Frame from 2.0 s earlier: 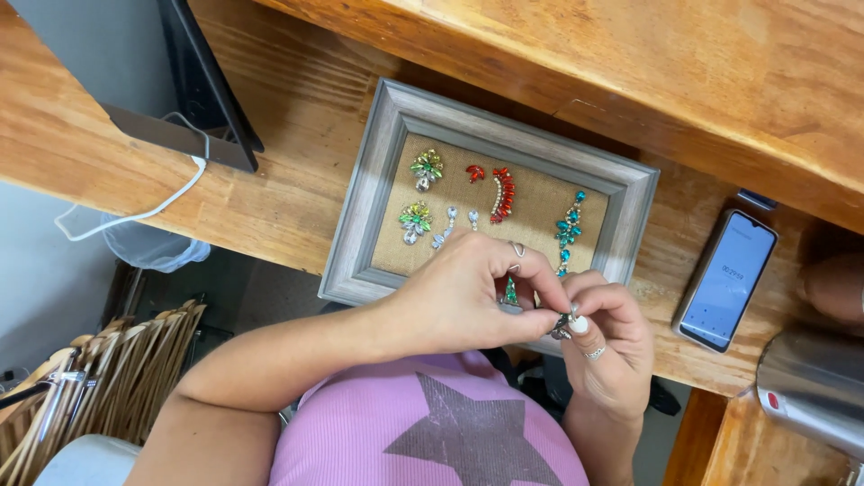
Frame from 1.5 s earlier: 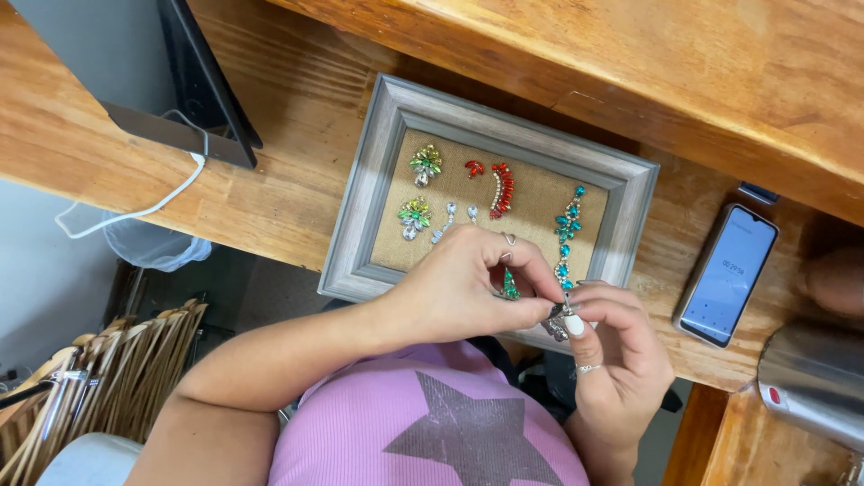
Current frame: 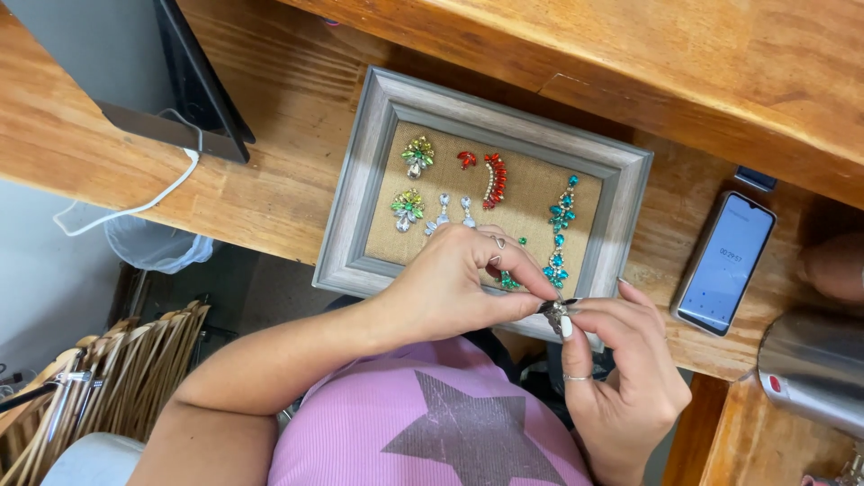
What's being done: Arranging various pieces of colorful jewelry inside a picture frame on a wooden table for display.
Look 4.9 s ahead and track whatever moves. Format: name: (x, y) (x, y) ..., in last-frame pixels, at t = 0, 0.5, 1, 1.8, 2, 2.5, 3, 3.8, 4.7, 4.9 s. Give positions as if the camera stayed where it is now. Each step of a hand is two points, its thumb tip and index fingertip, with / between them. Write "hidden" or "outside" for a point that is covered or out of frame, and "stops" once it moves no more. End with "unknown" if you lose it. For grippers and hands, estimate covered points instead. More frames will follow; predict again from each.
green fan-shaped earring: (556, 317) (553, 315) (545, 284) (547, 266) (540, 273) (540, 275) (661, 233) hidden (641, 262) (641, 262)
left hand: (543, 299)/(556, 297) (534, 299)/(552, 297) (532, 277)/(541, 272) (542, 260)/(556, 239) (540, 254)/(553, 237) (541, 259)/(559, 232) (494, 255)/(509, 235) (449, 235)/(460, 215) (400, 202)/(407, 183) (394, 202)/(391, 187)
right hand: (578, 321)/(576, 324) (569, 315)/(571, 319) (556, 291)/(560, 297) (567, 253)/(586, 244) (558, 255)/(560, 242) (541, 259)/(556, 246) (671, 228)/(684, 227) (637, 246)/(635, 240) (531, 249)/(529, 251) (516, 255)/(514, 256)

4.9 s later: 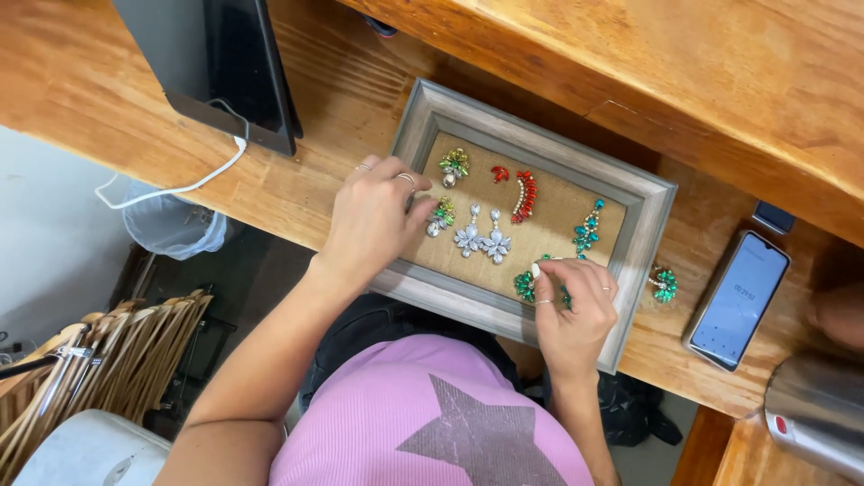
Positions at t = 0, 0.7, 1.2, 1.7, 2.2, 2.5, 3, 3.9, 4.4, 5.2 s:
yellow-green crystal earring: (440, 215) (409, 196) (350, 204) (342, 205) stops
yellow-green crystal earring: (454, 166) (454, 166) (454, 166) (454, 166) (464, 159) (380, 138) (366, 157) stops
teal drop earring: (567, 297) (567, 297) (567, 297) (567, 297) (567, 297) (567, 297) (567, 297) (626, 308) (641, 311) (645, 306)
left hand: (428, 206)/(426, 191) (420, 203)/(416, 182) (351, 192)/(350, 179) (457, 192)/(457, 167) (463, 178)/(450, 153) (389, 154)/(365, 134) (372, 179)/(349, 167) (475, 258)/(480, 211) (479, 243)/(490, 221) (472, 219)/(472, 204)
right hand: (541, 267)/(540, 269) (546, 255)/(556, 241) (536, 251)/(544, 235) (538, 266)/(539, 260) (530, 271)/(529, 264) (530, 270)/(528, 266) (607, 265)/(610, 263) (598, 270)/(610, 272) (648, 294)/(658, 296) (586, 267)/(590, 262)

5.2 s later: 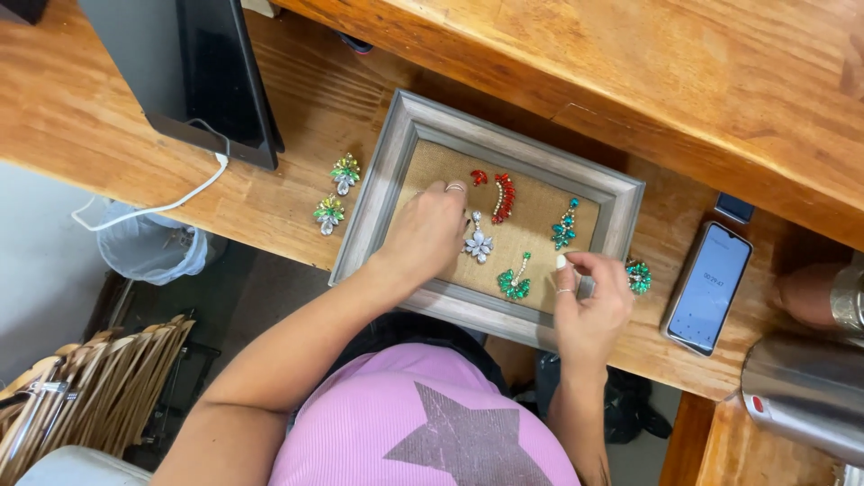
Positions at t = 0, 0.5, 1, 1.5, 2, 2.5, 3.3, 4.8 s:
green fan-shaped earring: (514, 282) (514, 282) (514, 282) (512, 282) (523, 272) (574, 281) (621, 311) hidden
clear crystal flower earring: hidden (367, 204) (358, 200) (350, 197) (343, 194) stops
clear crystal flower earring: (479, 243) (479, 243) (479, 243) (479, 243) (479, 243) (479, 243) (482, 245) (344, 196)
left hand: (454, 223)/(453, 208) (365, 177)/(366, 168) (353, 177)/(352, 170) (353, 177)/(349, 151) (462, 217)/(467, 214) (474, 235)/(480, 215) (478, 229)/(482, 210) (324, 171)/(321, 165)
right hand: (565, 262)/(569, 256) (537, 266)/(540, 254) (546, 269)/(547, 263) (527, 262)/(537, 261) (542, 260)/(549, 257) (605, 271)/(613, 270) (640, 303)/(650, 302) (579, 256)/(584, 253)

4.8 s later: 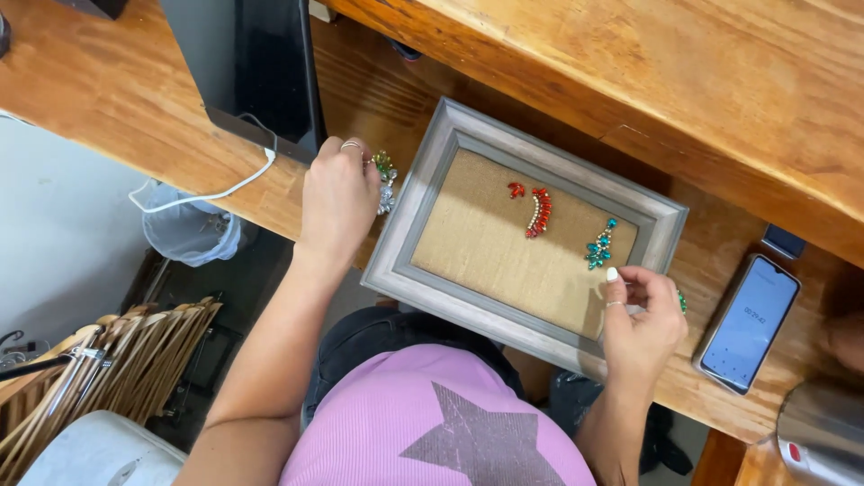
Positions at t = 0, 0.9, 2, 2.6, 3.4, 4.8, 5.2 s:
teal drop earring: (601, 247) (600, 250) (705, 290) (680, 272) (689, 263) stops
small red stud earring: (516, 190) (516, 190) hidden (529, 239) (457, 254) (481, 265) (477, 248)
curved red ear cuff: (540, 212) (540, 212) (540, 212) (540, 212) (541, 212) (590, 296) (587, 295)
left hand: (367, 171)/(365, 164) (499, 214)/(505, 201) (503, 203)/(519, 182) (520, 249)/(528, 238) (454, 266)/(464, 248) (471, 261)/(484, 256) (463, 245)/(476, 239)
right hand: (616, 276)/(622, 274) (612, 221)/(630, 221) (750, 263)/(764, 270) (700, 250)/(709, 251) (541, 205)/(554, 197) (601, 285)/(606, 277) (604, 284)/(604, 280)

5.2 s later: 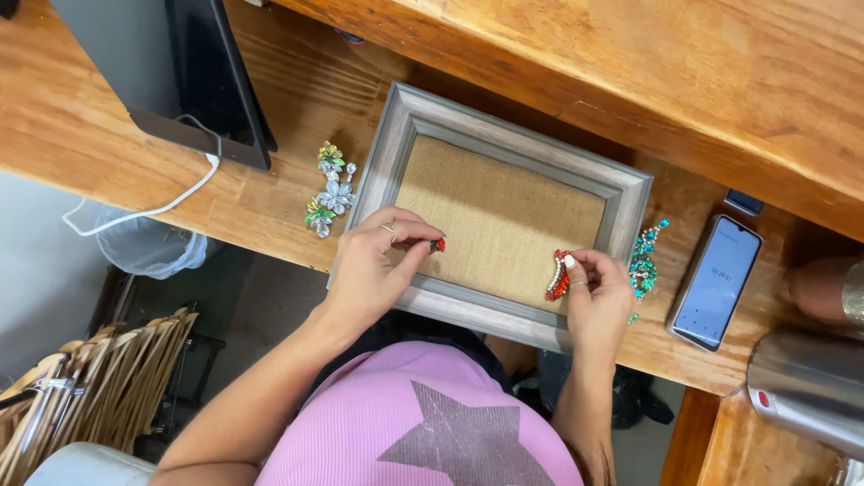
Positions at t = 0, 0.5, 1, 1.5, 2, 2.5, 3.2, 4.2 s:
small red stud earring: (439, 244) (446, 254) (452, 257) (478, 277) (512, 282) (576, 232) (569, 231) (568, 233)
left hand: (425, 242)/(438, 235) (433, 251)/(446, 243) (442, 252)/(453, 246) (472, 274)/(474, 257) (508, 280)/(504, 257) (464, 256)/(471, 236) (316, 204)/(319, 189) (340, 184)/(317, 156)
right hand: (574, 262)/(573, 258) (577, 259)/(576, 255) (551, 290)/(561, 255) (555, 290)/(567, 250) (517, 286)/(524, 273) (582, 234)/(586, 225) (576, 233)/(579, 222) (581, 264)/(597, 248)

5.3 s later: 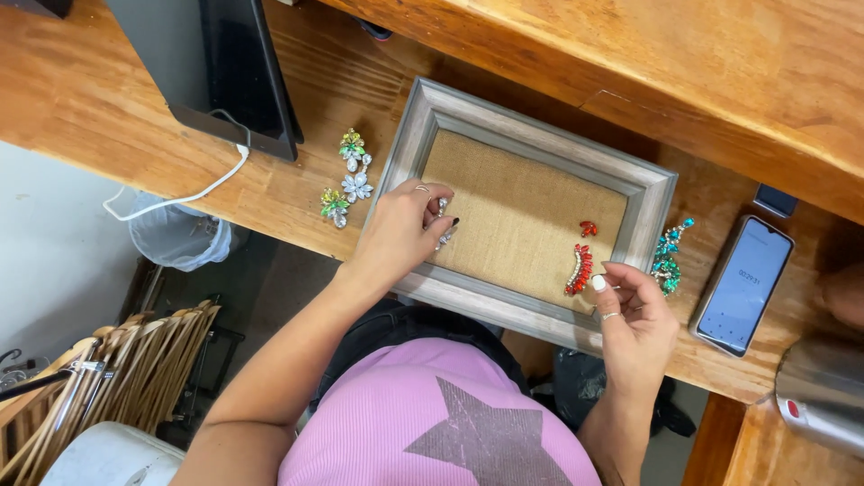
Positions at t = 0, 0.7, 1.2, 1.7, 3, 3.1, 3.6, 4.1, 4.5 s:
teal drop earring: (672, 239) (672, 239) (674, 242) (692, 245) (477, 241) (477, 240) (477, 238) stops
left hand: (447, 220)/(451, 198) (434, 206)/(436, 203) (469, 282)/(445, 199) (472, 282)/(445, 199) (489, 318)/(495, 272) (488, 315)/(490, 270) (485, 312)/(484, 273) (480, 298)/(491, 273) (491, 299)/(497, 287)
right hand: (597, 281)/(609, 266) (655, 292)/(668, 284) (695, 227)/(724, 227) (718, 226)/(733, 224) (481, 215)/(482, 214) (482, 216)/(482, 214) (482, 214)/(486, 211) (591, 228)/(597, 221) (655, 275)/(674, 269)

